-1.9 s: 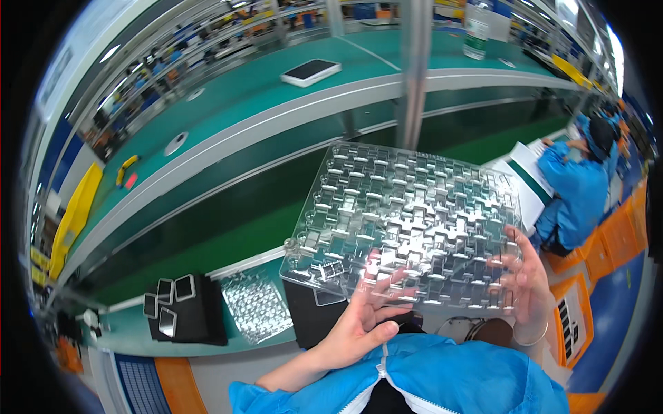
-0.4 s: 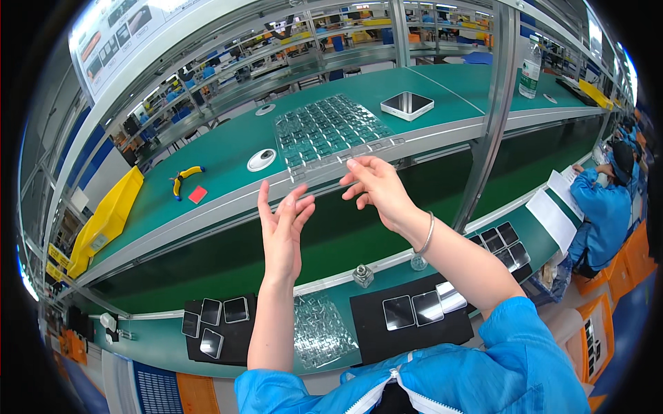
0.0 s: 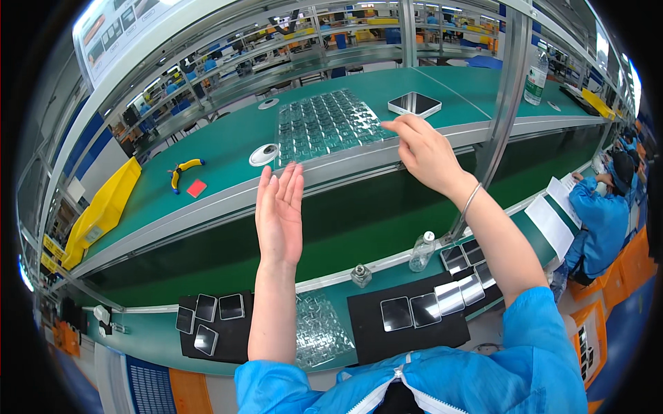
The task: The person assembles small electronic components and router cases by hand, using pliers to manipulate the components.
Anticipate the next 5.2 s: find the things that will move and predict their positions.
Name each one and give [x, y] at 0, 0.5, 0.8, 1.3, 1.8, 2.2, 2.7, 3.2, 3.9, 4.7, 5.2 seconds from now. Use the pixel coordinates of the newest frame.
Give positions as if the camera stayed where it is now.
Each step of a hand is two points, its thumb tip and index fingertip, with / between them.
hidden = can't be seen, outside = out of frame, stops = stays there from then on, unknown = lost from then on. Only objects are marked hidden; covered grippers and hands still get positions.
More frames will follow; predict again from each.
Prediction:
small white strip component: hidden [397, 165] [439, 271] [459, 323] [441, 325] [373, 316] [329, 278] [371, 116] hidden hidden hidden
left hand: [270, 179]/[273, 166] [270, 193]/[265, 182] [423, 297]/[410, 261] [451, 330]/[454, 315] [433, 330]/[432, 318] [354, 364]/[352, 364] [301, 360]/[296, 362] [302, 361]/[293, 360] [309, 376]/[303, 378] [307, 364]/[294, 356] [308, 366]/[289, 357]
right hand: [404, 144]/[392, 128] [407, 171]/[400, 162] [440, 275]/[441, 266] [460, 323]/[462, 315] [444, 321]/[444, 316] [381, 313]/[380, 310] [341, 276]/[338, 274] [384, 114]/[383, 111] [362, 191]/[352, 178] [333, 311]/[337, 309] [336, 315]/[337, 313]

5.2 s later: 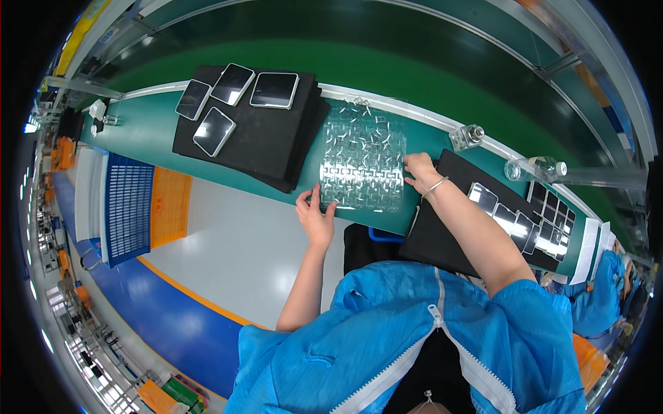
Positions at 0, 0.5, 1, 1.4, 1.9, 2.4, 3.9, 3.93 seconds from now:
clear plastic tray with loose white parts: [363, 160] [369, 151] [390, 159] [348, 249] hidden hidden hidden hidden
left hand: [333, 204]/[317, 184] [331, 202]/[317, 181] [319, 235]/[299, 199] [255, 372]/[205, 322] unknown
right hand: [402, 158]/[403, 156] [407, 166]/[413, 160] [448, 189]/[451, 180] [498, 276]/[492, 207] unknown

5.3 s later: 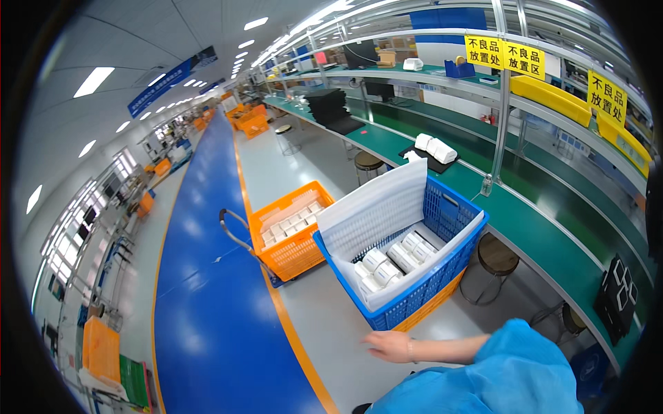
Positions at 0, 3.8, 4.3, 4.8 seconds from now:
right hand: [372, 353]/[364, 343] [292, 64]/[292, 59] [398, 64]/[399, 59] [446, 87]/[446, 77]

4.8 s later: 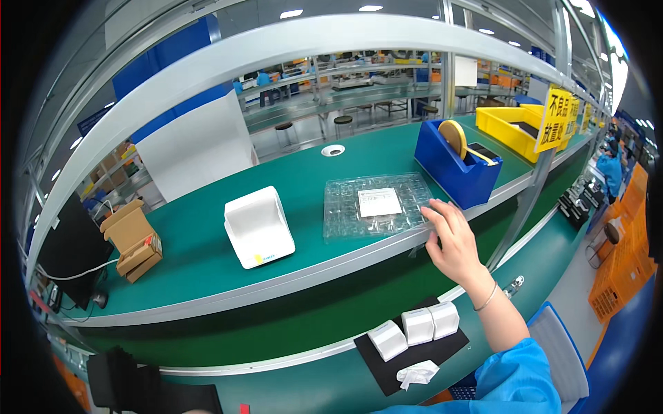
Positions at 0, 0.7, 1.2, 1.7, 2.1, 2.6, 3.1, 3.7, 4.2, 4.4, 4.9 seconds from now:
clear plastic tray with white label: [378, 205] [393, 298] [269, 379] outside hidden hidden hidden hidden hidden hidden hidden
right hand: [437, 235]/[428, 206] [454, 311]/[454, 303] [355, 362]/[349, 335] outside outside outside [91, 386]/[92, 386] [55, 329]/[50, 319] [55, 308]/[50, 297] [52, 315]/[48, 308] unknown

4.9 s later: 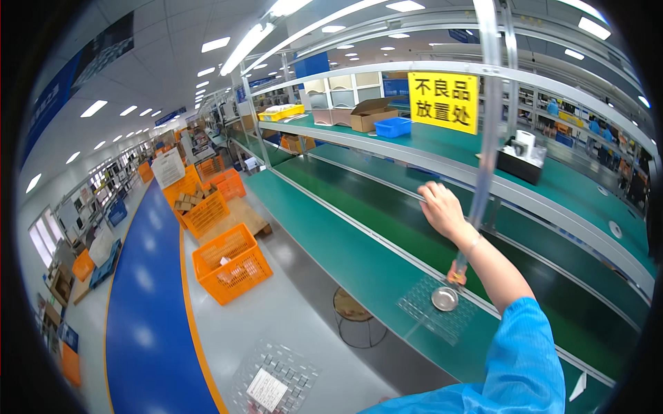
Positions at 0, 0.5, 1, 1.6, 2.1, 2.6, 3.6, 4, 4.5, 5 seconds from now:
clear plastic tray with white label: [271, 385] [253, 257] [312, 220] [334, 246] [329, 230] stops
small blue plastic bin: [393, 127] [402, 129] [351, 156] [339, 180] [322, 178] [316, 174] [314, 180] [315, 178] [315, 182] [321, 191]
left hand: [261, 413]/[260, 402] [234, 266]/[239, 264] [285, 214]/[290, 215] [326, 240]/[330, 239] [310, 186]/[330, 184] [302, 188]/[324, 177] [300, 187]/[320, 182] [300, 186]/[319, 180] [301, 188]/[319, 183] [310, 195]/[325, 198]
right hand: [425, 203]/[422, 192] [402, 137]/[410, 130] [353, 184]/[353, 174] [330, 205]/[331, 198] [309, 197]/[315, 192] [312, 194]/[314, 192] [309, 186]/[316, 169] [308, 189]/[309, 185] [308, 192]/[309, 188] [318, 187]/[318, 182]

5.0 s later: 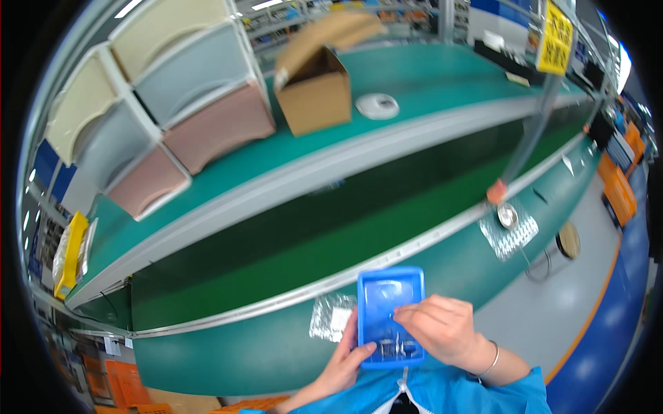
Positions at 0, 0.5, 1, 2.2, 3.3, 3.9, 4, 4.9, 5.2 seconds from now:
clear plastic tray with white label: [335, 318] [335, 318] [335, 318] [335, 318] [331, 303] [504, 319] [526, 324] [522, 296] [523, 299]
small blue plastic bin: [391, 317] [358, 282] [325, 292] [329, 301] [447, 343] [570, 351] [576, 349] [549, 236] [542, 227]
small black frame component with white edge: [394, 316] [358, 278] [324, 289] hidden [447, 337] [571, 348] [577, 345] [547, 234] [540, 225]
pink plastic drawer: [220, 128] [220, 128] [210, 148] [213, 135] hidden hidden hidden hidden hidden
left hand: [374, 344]/[358, 310] [345, 305]/[333, 279] [311, 318]/[299, 290] [314, 326]/[310, 301] [322, 312]/[304, 303] [500, 330]/[488, 322] [524, 331]/[515, 322] [519, 301]/[509, 297] [521, 305]/[508, 303]
right hand: [411, 322]/[406, 318] [338, 115]/[333, 102] [237, 133]/[234, 116] [272, 174]/[255, 156] [458, 342]/[454, 337] [578, 350]/[575, 343] [584, 347]/[580, 341] [556, 232]/[553, 233] [546, 218]/[548, 214]

